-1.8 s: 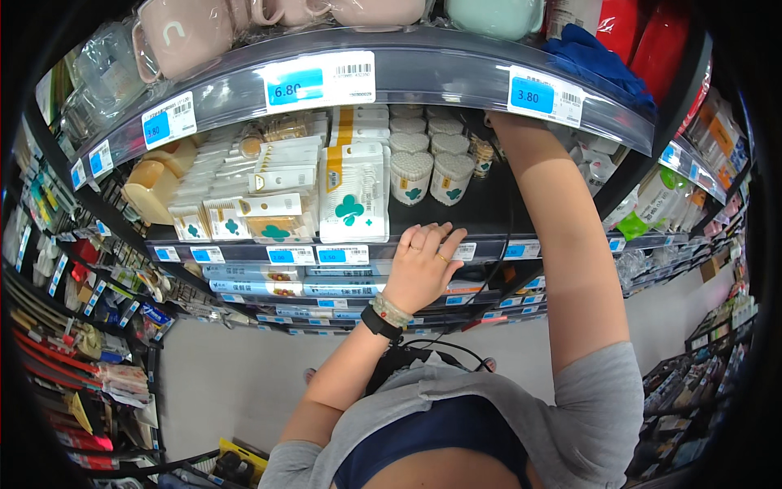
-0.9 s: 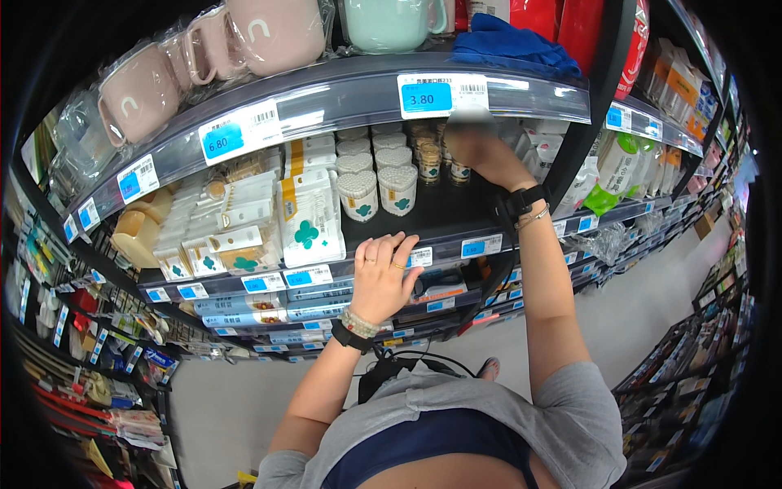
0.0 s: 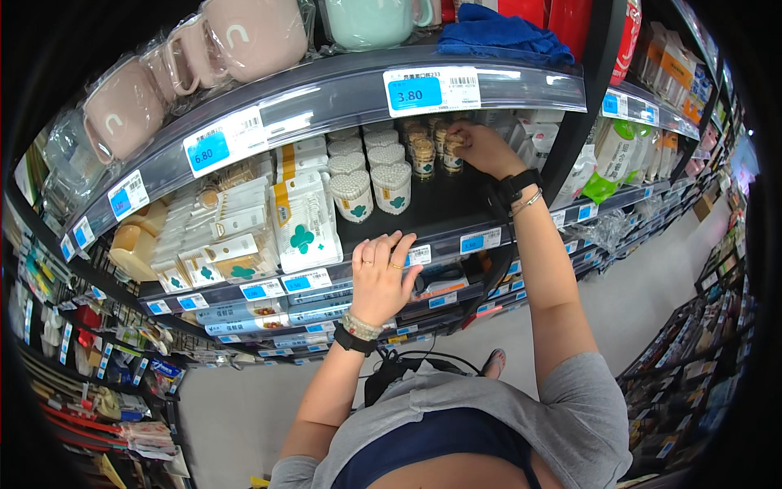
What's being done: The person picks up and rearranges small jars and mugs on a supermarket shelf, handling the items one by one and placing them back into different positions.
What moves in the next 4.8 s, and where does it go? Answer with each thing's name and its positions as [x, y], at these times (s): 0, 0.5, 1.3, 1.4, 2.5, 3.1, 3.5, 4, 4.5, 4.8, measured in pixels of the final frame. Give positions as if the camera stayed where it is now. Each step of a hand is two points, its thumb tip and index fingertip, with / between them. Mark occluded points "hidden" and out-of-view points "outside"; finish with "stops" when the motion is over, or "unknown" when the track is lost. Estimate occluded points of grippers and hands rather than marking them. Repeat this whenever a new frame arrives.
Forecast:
right hand: [455, 151]/[450, 133] [454, 152]/[448, 134] [406, 104]/[410, 84] [405, 104]/[409, 84] [437, 107]/[440, 84] [495, 153]/[481, 136] [489, 145]/[475, 135] [483, 145]/[470, 131] [474, 136]/[482, 126] [476, 133]/[481, 126]

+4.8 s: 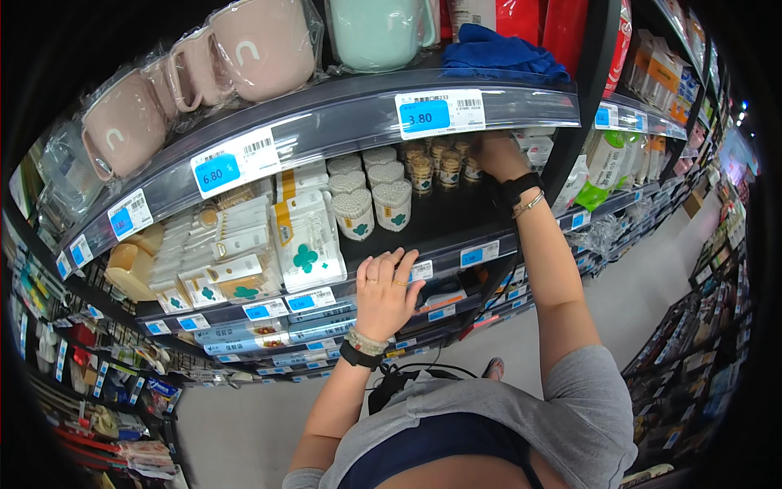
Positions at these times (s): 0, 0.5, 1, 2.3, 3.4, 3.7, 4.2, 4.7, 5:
small clear toothpick jar: [207, 216] [207, 216] [207, 216] [207, 216] [187, 221] [183, 222] [194, 274] [378, 278] [384, 279]
right hand: [470, 148]/[474, 140] [465, 147]/[464, 138] [470, 150]/[462, 144] [468, 151]/[466, 139] [492, 236]/[490, 218] [491, 239]/[488, 226] [469, 223]/[470, 208] [451, 198]/[457, 175] [448, 199]/[453, 170]

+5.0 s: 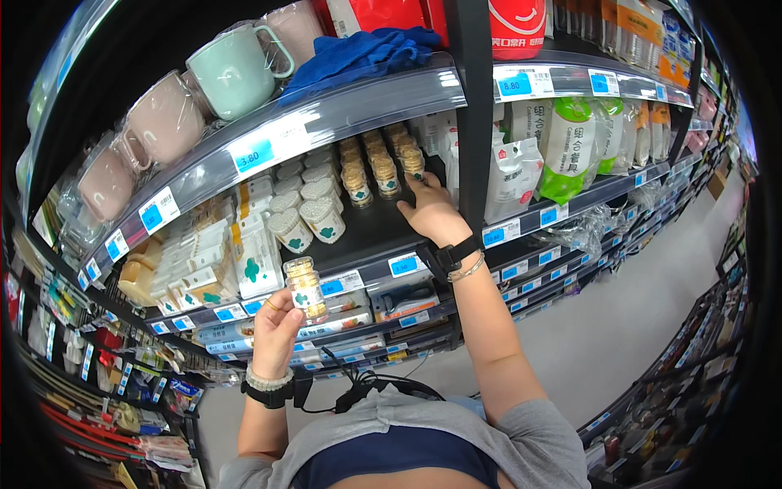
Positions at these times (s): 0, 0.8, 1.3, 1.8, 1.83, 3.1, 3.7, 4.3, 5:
small clear toothpick jar: [305, 289] [317, 285] [335, 256] [363, 209] [363, 210] [361, 202] [354, 203] stops
left hand: [294, 308]/[302, 287] [314, 309]/[312, 285] [350, 283]/[340, 252] [339, 295]/[327, 265] [338, 296]/[328, 265] [335, 302]/[328, 268] [208, 209]/[200, 205] [220, 199]/[214, 197] [338, 257]/[330, 240]
right hand: [401, 204]/[409, 174] [399, 206]/[408, 179] [338, 273]/[340, 233] [371, 217]/[377, 190] [371, 217]/[377, 191] [371, 217]/[381, 202] [381, 200]/[387, 185] [387, 198]/[387, 183] [361, 234]/[363, 211]

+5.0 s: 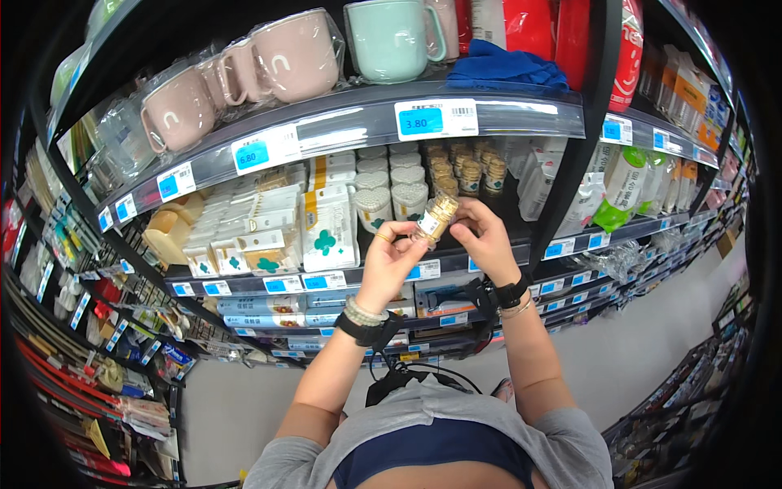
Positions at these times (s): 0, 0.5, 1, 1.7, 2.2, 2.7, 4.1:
small clear toothpick jar: [435, 220] [489, 212] [479, 202] [479, 202] [480, 200] stops
left hand: [422, 243]/[414, 226] [421, 233]/[414, 240] [423, 241]/[414, 249] [422, 263]/[417, 252] [419, 262]/[417, 248] [418, 261]/[416, 248] [272, 175]/[264, 157]
right hand: [448, 225]/[451, 205] [482, 212]/[501, 192] [479, 212]/[486, 179] [477, 218]/[494, 188] [477, 221]/[495, 189] [474, 218]/[492, 191] [479, 211]/[501, 174]

